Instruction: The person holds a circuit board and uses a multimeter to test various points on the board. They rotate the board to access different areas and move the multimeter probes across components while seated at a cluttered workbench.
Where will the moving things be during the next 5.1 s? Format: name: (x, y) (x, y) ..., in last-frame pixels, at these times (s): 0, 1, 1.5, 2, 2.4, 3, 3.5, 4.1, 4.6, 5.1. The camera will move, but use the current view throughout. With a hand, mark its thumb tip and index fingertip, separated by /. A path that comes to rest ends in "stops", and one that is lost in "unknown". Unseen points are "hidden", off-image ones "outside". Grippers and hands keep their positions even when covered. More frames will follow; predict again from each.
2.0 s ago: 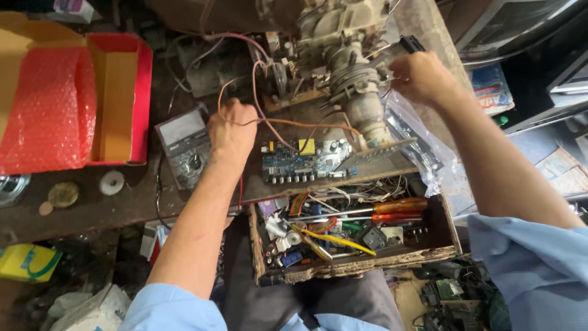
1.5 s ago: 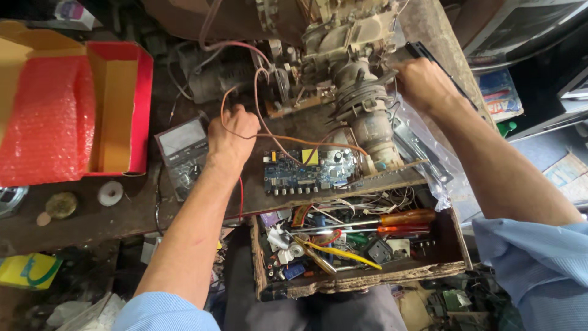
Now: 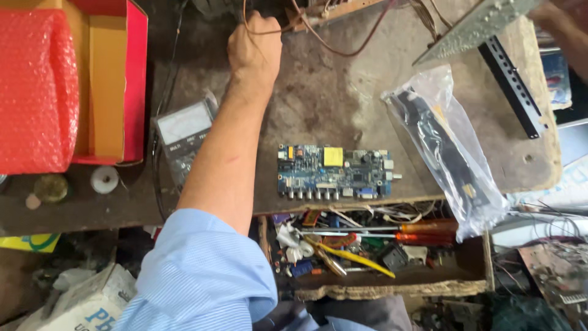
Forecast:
blue circuit board: (334, 172) (329, 200) (330, 210) (324, 215) (326, 214) (329, 238) (324, 246) (326, 227) (326, 233) (324, 228)
left hand: (270, 21)/(269, 20) (309, 235)/(274, 180) (317, 257)/(270, 215) (310, 264)/(263, 227) (300, 258)/(256, 240) (334, 295)/(270, 263) (289, 270)/(262, 227) (270, 258)/(278, 238) (275, 266)/(281, 256) (266, 249)/(272, 243)

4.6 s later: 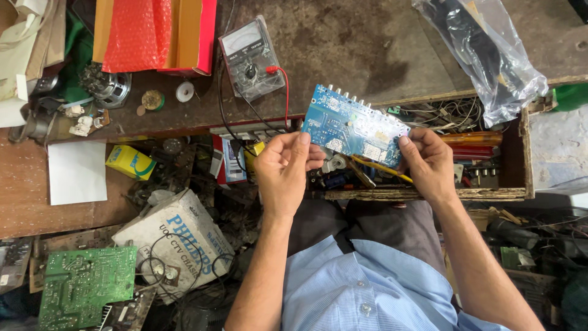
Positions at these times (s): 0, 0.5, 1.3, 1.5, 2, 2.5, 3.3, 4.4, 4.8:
blue circuit board: (355, 127) (352, 120) (375, 69) stops
red multimeter probe: hidden hidden hidden hidden hidden hidden (264, 284) (405, 203) (404, 239)
black multimeter probe: hidden hidden hidden hidden hidden hidden hidden (392, 201) (388, 234)
left hand: (304, 134)/(311, 135) (297, 117)/(303, 119) (330, 100)/(335, 105) (313, 117)/(310, 124) (300, 97)/(242, 92) (270, 118)/(246, 104) (272, 238)/(275, 237) (300, 247)/(301, 218) (296, 237)/(282, 197)
right hand: (402, 138)/(400, 137) (408, 139)/(402, 138) (521, 80)/(533, 66) (473, 132)/(482, 125) (441, 147)/(449, 144) (440, 147)/(448, 142) (437, 148)/(444, 145) (416, 206)/(402, 188) (384, 224)/(382, 218)

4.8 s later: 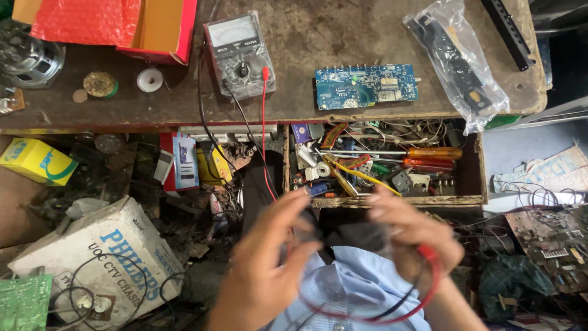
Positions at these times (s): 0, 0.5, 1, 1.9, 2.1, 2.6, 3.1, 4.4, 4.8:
red multimeter probe: (421, 248) (407, 173) (357, 134) (353, 141) (352, 140) (360, 127) (365, 136) stops
black multimeter probe: (404, 244) (299, 161) (297, 111) (299, 109) (299, 108) (304, 94) (305, 94) (310, 92) (309, 91)
left hand: (304, 251)/(294, 209) (316, 156)/(315, 145) (315, 112)/(306, 97) (316, 113)/(306, 95) (316, 112)/(310, 97) (320, 104)/(318, 95) (321, 104)/(317, 93) (325, 104)/(322, 94) (325, 103)/(321, 97)
right hand: (402, 235)/(395, 228) (396, 166)/(398, 161) (349, 127)/(356, 120) (345, 131)/(353, 134) (345, 131)/(350, 130) (351, 119)/(357, 114) (352, 127)/(355, 124) stops

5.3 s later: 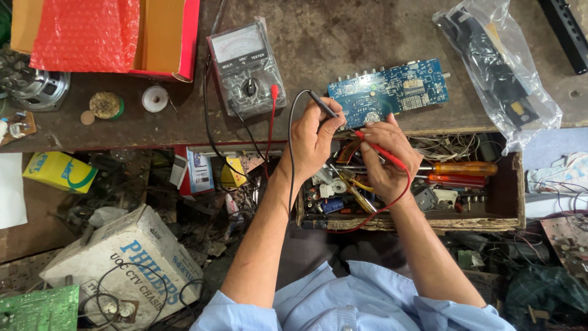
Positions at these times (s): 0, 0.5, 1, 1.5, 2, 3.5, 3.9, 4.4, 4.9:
blue circuit board: (388, 93) (388, 93) (388, 93) (388, 93) (388, 93) (360, 129) (348, 133) (346, 139) (335, 144)
red multimeter probe: (381, 151) (389, 152) (385, 151) (386, 152) (396, 153) (420, 140) (412, 146) (405, 147) (395, 152)
black multimeter probe: (323, 105) (322, 105) (321, 104) (324, 104) (311, 104) (276, 131) (259, 131) (255, 140) (241, 147)
left hand: (341, 117)/(337, 110) (340, 117)/(336, 110) (339, 117)/(334, 110) (341, 118)/(337, 111) (330, 115)/(329, 109) (305, 114)/(301, 117) (289, 116)/(288, 122) (290, 123)/(289, 130) (275, 127)/(278, 134)
right hand: (366, 140)/(366, 137) (371, 141)/(374, 139) (370, 139)/(372, 138) (370, 140)/(373, 140) (387, 139)/(386, 134) (395, 133)/(411, 120) (387, 137)/(403, 125) (381, 140)/(394, 129) (370, 149)/(383, 136)

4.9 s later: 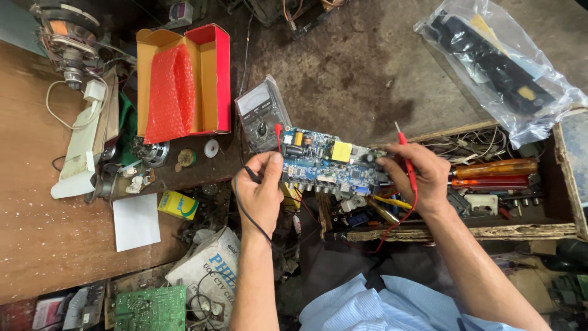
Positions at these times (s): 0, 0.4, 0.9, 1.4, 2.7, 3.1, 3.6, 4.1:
blue circuit board: (334, 162) (318, 177) (311, 186) stops
red multimeter probe: (407, 160) (388, 176) (377, 186) (376, 186) (375, 187) stops
black multimeter probe: (253, 175) (236, 177) (228, 182) (230, 182) (227, 189) (227, 193) (227, 199) (228, 201)
left hand: (276, 156)/(284, 161) (264, 158)/(269, 162) (257, 163)/(263, 167) (258, 164)/(264, 166) (256, 170)/(260, 172) (253, 175)/(260, 173) (255, 178)/(260, 177) (255, 179)/(259, 178)
right hand: (381, 161)/(389, 147) (365, 181)/(369, 168) (357, 191)/(358, 180) (356, 194)/(356, 181) (356, 196)/(354, 183) (356, 197)/(356, 183) (356, 198)/(353, 184) (355, 197)/(351, 185)

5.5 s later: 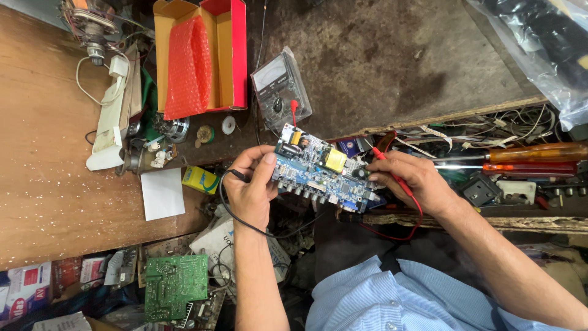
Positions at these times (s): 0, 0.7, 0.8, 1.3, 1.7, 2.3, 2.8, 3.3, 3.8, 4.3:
blue circuit board: (325, 169) (298, 182) (304, 183) (331, 160) (327, 147) (330, 165) (326, 164) (320, 156) (320, 152) (320, 148)
red multimeter probe: (392, 172) (371, 228) (363, 234) (404, 187) (400, 151) (394, 144) (393, 147) (399, 167) (378, 156) (381, 160)
black multimeter probe: (239, 176) (266, 191) (270, 197) (297, 167) (313, 149) (307, 169) (304, 162) (307, 157) (310, 157) (311, 153)
left hand: (271, 157)/(273, 153) (263, 191)/(290, 161) (288, 196)/(296, 165) (327, 161)/(328, 138) (321, 151)/(322, 127) (320, 169)/(320, 128) (319, 166)/(324, 123) (309, 159)/(316, 119) (306, 156)/(317, 114) (305, 151)/(317, 107)
right hand: (374, 182)/(370, 167) (343, 225)/(347, 213) (337, 234)/(340, 221) (396, 184)/(394, 175) (390, 147)/(395, 138) (363, 147)/(379, 144) (368, 152)/(376, 153) (396, 161)/(391, 151) (371, 160)/(370, 147) (370, 161)/(370, 148)

